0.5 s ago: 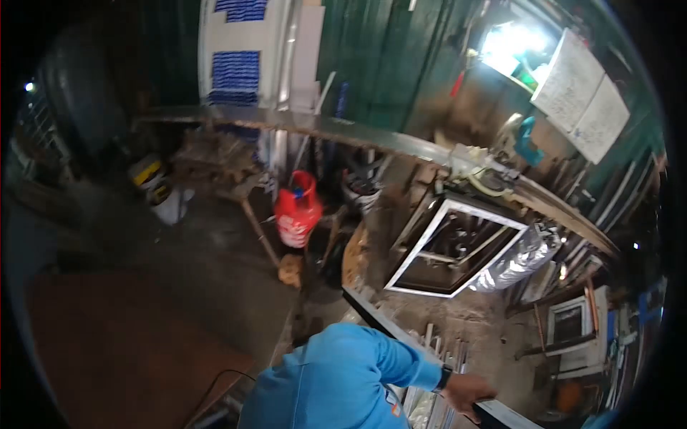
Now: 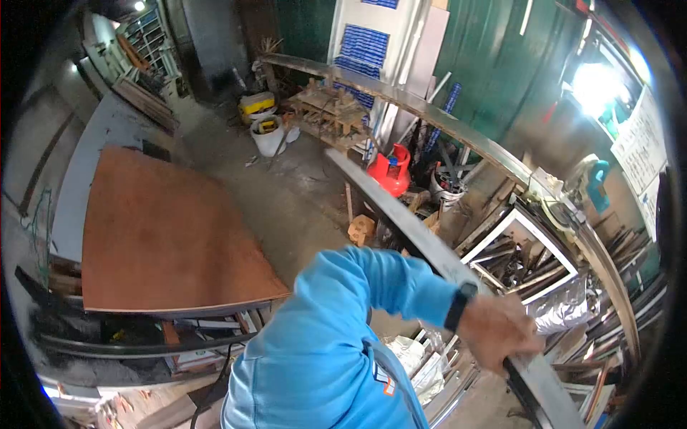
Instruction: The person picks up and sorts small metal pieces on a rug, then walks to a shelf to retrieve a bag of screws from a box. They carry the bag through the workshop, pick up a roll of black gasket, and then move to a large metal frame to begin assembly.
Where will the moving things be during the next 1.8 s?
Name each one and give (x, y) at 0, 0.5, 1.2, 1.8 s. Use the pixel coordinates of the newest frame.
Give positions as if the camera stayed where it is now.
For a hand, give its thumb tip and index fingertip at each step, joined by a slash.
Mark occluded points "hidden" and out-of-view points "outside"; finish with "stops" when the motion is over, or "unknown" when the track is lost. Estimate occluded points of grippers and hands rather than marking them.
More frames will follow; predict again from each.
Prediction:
long grey and black aluminium profile bar: (451, 268) (442, 96) (317, 11) (255, 19)
left hand: (500, 370)/(521, 349) (413, 100)/(433, 66) (309, 22)/(310, 6) (249, 32)/(249, 19)
right hand: (584, 395)/(592, 384) (620, 315)/(630, 294) outside outside

